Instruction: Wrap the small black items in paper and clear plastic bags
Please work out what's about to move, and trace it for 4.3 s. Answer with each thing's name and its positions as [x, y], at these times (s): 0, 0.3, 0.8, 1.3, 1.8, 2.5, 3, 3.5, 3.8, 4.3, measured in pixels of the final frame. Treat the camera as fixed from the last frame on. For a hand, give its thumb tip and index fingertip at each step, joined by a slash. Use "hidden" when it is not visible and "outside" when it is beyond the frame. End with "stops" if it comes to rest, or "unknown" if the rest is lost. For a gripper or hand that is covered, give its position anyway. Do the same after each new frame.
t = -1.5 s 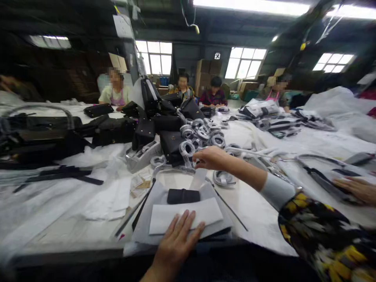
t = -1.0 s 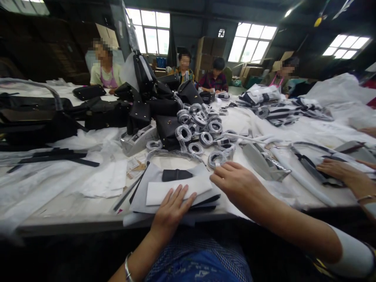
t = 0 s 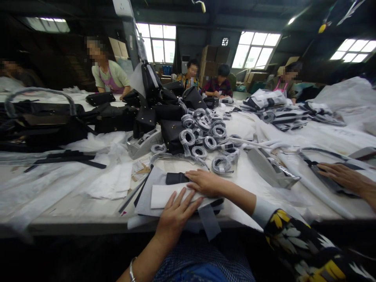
clear plastic strip: [208, 219] [206, 219] [204, 212] [204, 185] [204, 190] [201, 172] [198, 165] [200, 176] [200, 184] [201, 192]
left hand: [189, 208]/[201, 198] [188, 208]/[200, 199] [187, 203]/[200, 194] [185, 202]/[200, 191] [185, 201]/[198, 190] [184, 201]/[198, 189] [184, 200]/[198, 189] [186, 200]/[198, 189] stops
right hand: [188, 185]/[184, 175] [190, 183]/[197, 183] [203, 187]/[196, 184] [207, 202]/[202, 192] [199, 191]/[199, 187] [201, 164]/[200, 162] [200, 155]/[198, 154] [203, 176]/[203, 179] [205, 189]/[202, 190] [208, 208]/[198, 203]

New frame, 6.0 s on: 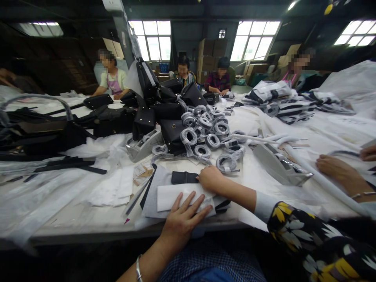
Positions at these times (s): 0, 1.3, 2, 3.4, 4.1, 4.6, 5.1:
clear plastic strip: [207, 193] [209, 186] [208, 192] [217, 230] [209, 233] [215, 231] [220, 233]
right hand: [197, 178]/[202, 179] [213, 175]/[204, 178] [207, 233]/[198, 226] [223, 233]/[219, 230] [219, 260]/[216, 241] [231, 251]/[220, 242] [235, 250]/[222, 247]

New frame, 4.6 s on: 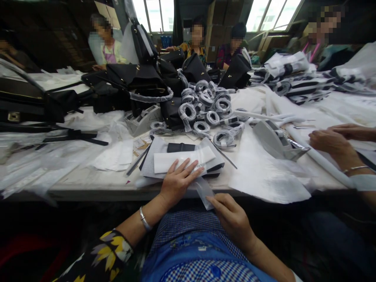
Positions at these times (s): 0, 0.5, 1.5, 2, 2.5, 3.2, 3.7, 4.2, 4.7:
clear plastic strip: [204, 190] [208, 192] hidden hidden hidden [200, 157] [199, 178] [199, 161] [203, 164]

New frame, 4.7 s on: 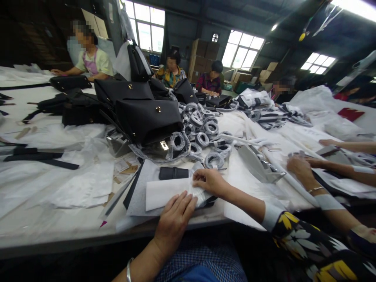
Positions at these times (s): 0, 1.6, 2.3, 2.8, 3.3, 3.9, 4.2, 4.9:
right hand: [194, 185]/[194, 182] [272, 153]/[275, 158] [289, 185]/[289, 189] unknown

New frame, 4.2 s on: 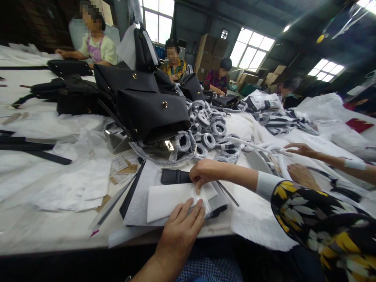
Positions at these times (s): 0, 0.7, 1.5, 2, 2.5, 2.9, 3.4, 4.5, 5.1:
stack of black pieces layered with white paper: [175, 200] [175, 200] [175, 200] [181, 192] [185, 191] [190, 200] [183, 199] hidden [192, 191]
clear plastic strip: [203, 201] [203, 201] [203, 201] [203, 201] [204, 193] [208, 194] [207, 193] hidden [211, 186]
left hand: [201, 223]/[206, 210] [199, 225]/[206, 211] [193, 220]/[206, 209] [160, 219]/[180, 204] [156, 216]/[175, 201] [157, 224]/[176, 206] [160, 232]/[176, 215] unknown
right hand: [195, 188]/[197, 181] [195, 189]/[187, 169] [196, 175]/[192, 172] [215, 206]/[202, 202] [197, 243]/[195, 233] [194, 236]/[189, 214] [191, 224]/[181, 207] [257, 180]/[257, 176] [263, 193]/[261, 183]

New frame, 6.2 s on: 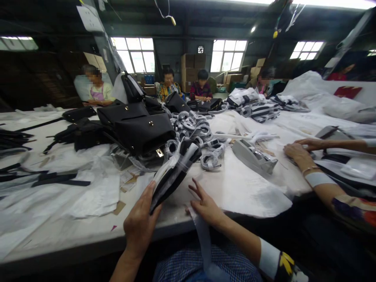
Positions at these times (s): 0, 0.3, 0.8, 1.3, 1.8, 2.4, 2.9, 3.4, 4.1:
stack of black pieces layered with white paper: [175, 171] [176, 171] [179, 168] [181, 168] [184, 185] [180, 200] stops
clear plastic strip: [182, 163] [182, 163] [187, 161] [190, 159] [199, 174] [197, 183] hidden hidden [189, 187]
clear plastic strip: [203, 233] [198, 222] [200, 234] [191, 232] [187, 237] [170, 173] [155, 171] [159, 165] [177, 216]
left hand: [158, 200]/[153, 182] [158, 201]/[154, 183] [160, 198]/[157, 181] [163, 196]/[159, 179] [168, 211]/[173, 196] [176, 223]/[185, 211] [177, 227]/[186, 214] [176, 224]/[185, 212] [175, 226]/[179, 217]
right hand: [190, 199]/[193, 176] [198, 205]/[187, 191] [176, 188]/[171, 182] [170, 205]/[166, 194] [171, 222]/[169, 213] [170, 176]/[174, 178] [156, 171]/[159, 174] [159, 179]/[156, 178] [185, 217]/[173, 219]

